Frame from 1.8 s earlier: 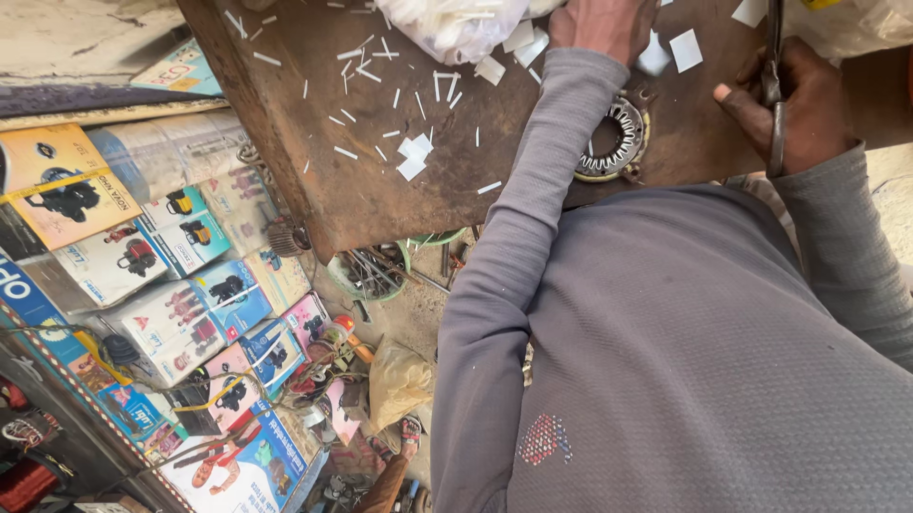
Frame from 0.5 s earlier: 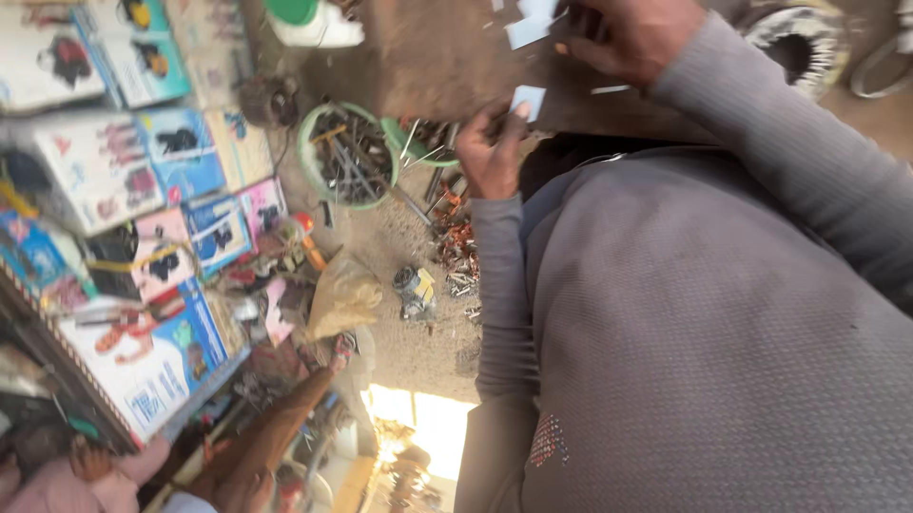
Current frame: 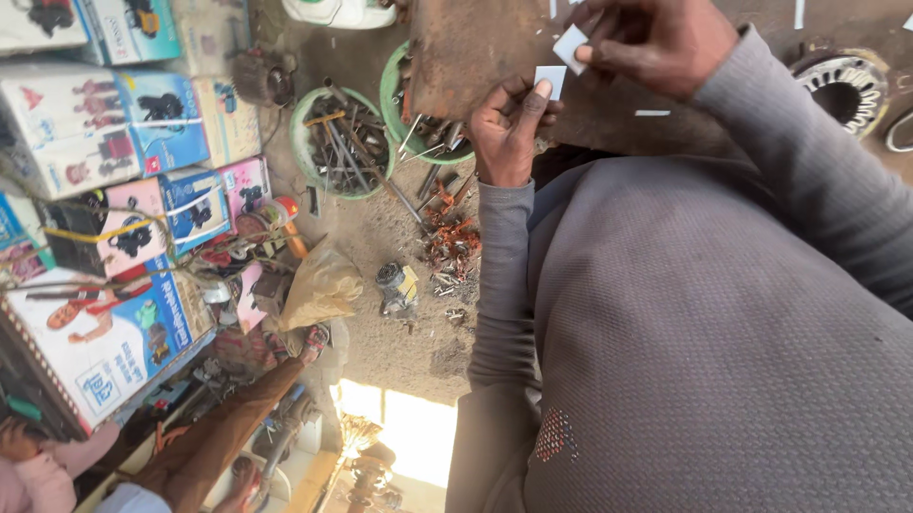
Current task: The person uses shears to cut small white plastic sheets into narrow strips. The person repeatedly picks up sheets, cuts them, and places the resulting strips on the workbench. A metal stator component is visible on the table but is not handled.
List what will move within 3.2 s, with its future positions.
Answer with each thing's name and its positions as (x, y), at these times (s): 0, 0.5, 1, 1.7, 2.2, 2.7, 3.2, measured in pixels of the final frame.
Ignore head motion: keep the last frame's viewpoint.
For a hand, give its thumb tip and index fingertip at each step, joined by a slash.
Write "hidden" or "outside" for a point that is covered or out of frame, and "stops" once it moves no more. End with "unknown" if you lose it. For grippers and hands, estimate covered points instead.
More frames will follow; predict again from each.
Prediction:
small white plastic sheet: (549, 81) (582, 63) (590, 78) (602, 83) (591, 57) (615, 50) (621, 50)
small white plastic sheet: (572, 47) (598, 68) (620, 60) (614, 70) (617, 67) (619, 48) hidden
left hand: (543, 88)/(540, 78) (569, 82)/(566, 56) (572, 92)/(562, 66) (597, 87)/(575, 49) (585, 79)/(571, 45) (594, 77)/(583, 46) (595, 79)/(587, 52)
right hand: (581, 55)/(582, 31) (620, 65)/(622, 47) (648, 53)/(649, 53) (642, 66)/(645, 41) (648, 59)/(647, 45) (649, 57)/(653, 39) (646, 61)/(646, 37)

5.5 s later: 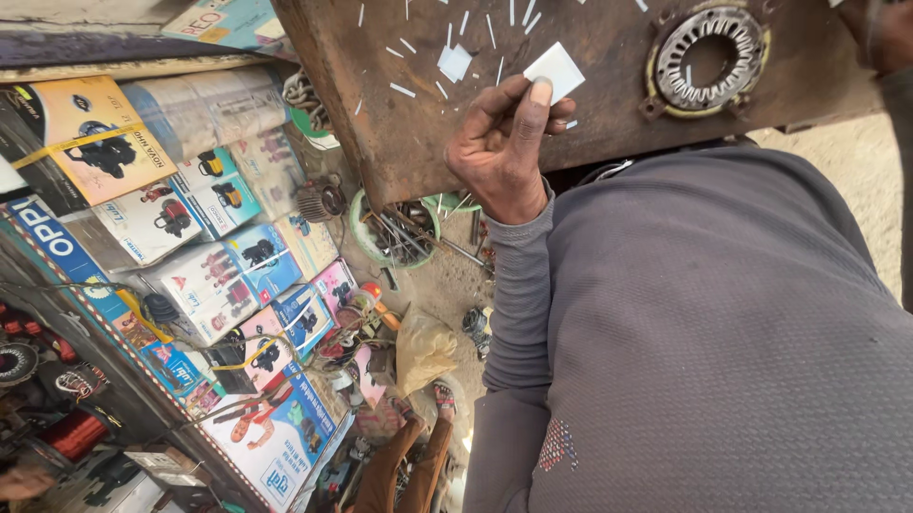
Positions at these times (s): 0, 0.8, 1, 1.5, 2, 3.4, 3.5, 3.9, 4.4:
large metal shears: hidden (674, 63) (673, 68) (682, 66) (676, 77) (729, 53) (727, 57) (731, 41) (758, 40)
small white plastic sheet: (553, 71) (593, 8) (593, 14) (601, 14) (595, 25) (454, 79) (446, 94) (559, 98) (626, 107)
left hand: (540, 92)/(531, 84) (581, 55)/(560, 45) (580, 50)/(565, 48) (588, 52)/(572, 51) (584, 61)/(569, 60) (458, 89)/(434, 93) (458, 92)/(427, 90) (552, 109)/(546, 90) (626, 119)/(609, 78)
right hand: (804, 32)/(828, 7) (647, 147)/(662, 109) (649, 148)/(662, 112) (649, 138)/(664, 112) (640, 135)/(665, 116) (669, 89)/(705, 83) (667, 90)/(706, 85) (648, 97)/(661, 58) (652, 98)/(660, 48)

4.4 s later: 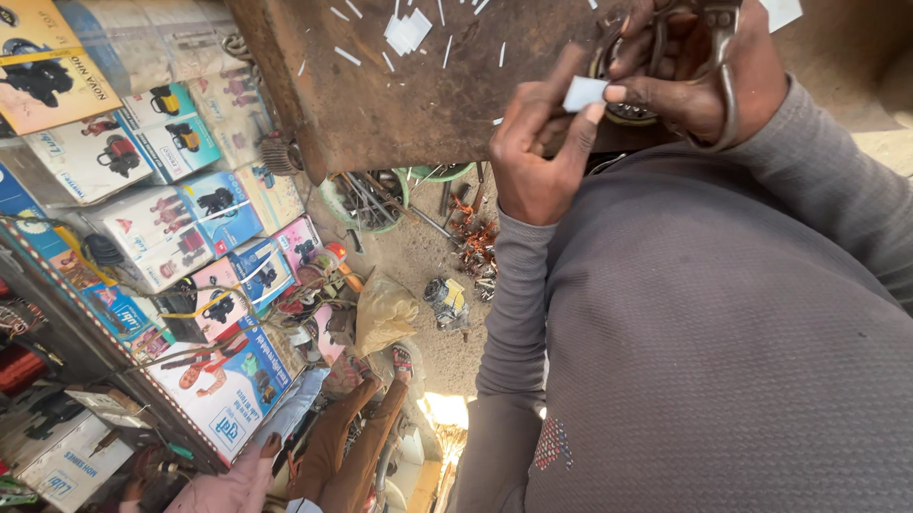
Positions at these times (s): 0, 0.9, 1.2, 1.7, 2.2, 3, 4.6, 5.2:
large metal shears: (719, 36) (711, 44) (707, 45) (699, 51) (600, 113) (608, 108) outside outside
small white plastic sheet: (585, 94) (578, 96) (577, 100) (568, 92) (499, 65) (510, 64) hidden hidden
left hand: (585, 107)/(569, 59) (576, 107)/(568, 85) (575, 110)/(567, 87) (565, 104)/(557, 81) (498, 80)/(483, 68) (508, 74)/(499, 63) outside outside
right hand: (612, 87)/(624, 31) (606, 92)/(626, 53) (605, 92)/(626, 55) (603, 98)/(627, 74) (586, 180)/(591, 144) (590, 164)/(614, 147) outside/(876, 23) (863, 53)/(894, 71)

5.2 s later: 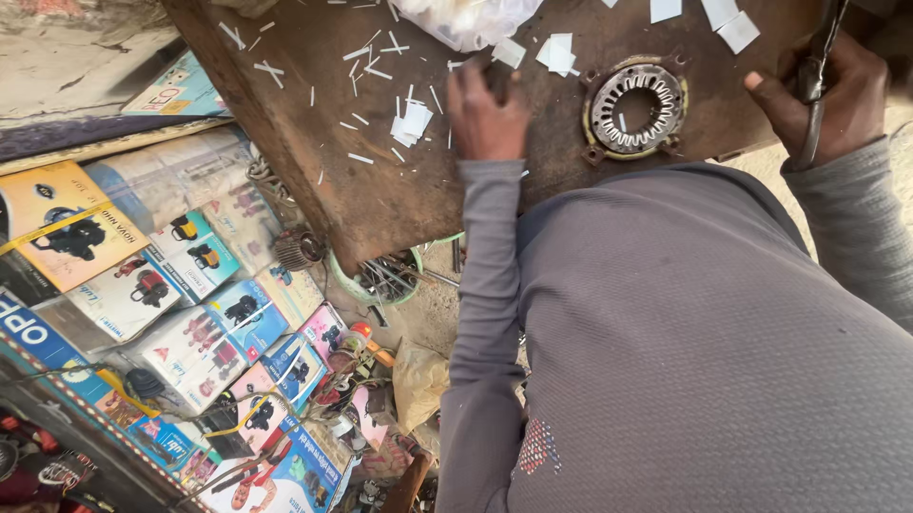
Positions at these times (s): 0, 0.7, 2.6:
large metal shears: (819, 71) (811, 68) (692, 28)
left hand: (514, 73)/(481, 57) outside (525, 72)/(515, 47)
right hand: (762, 89)/(795, 98) (745, 40)/(769, 15) (701, 18)/(707, 5)

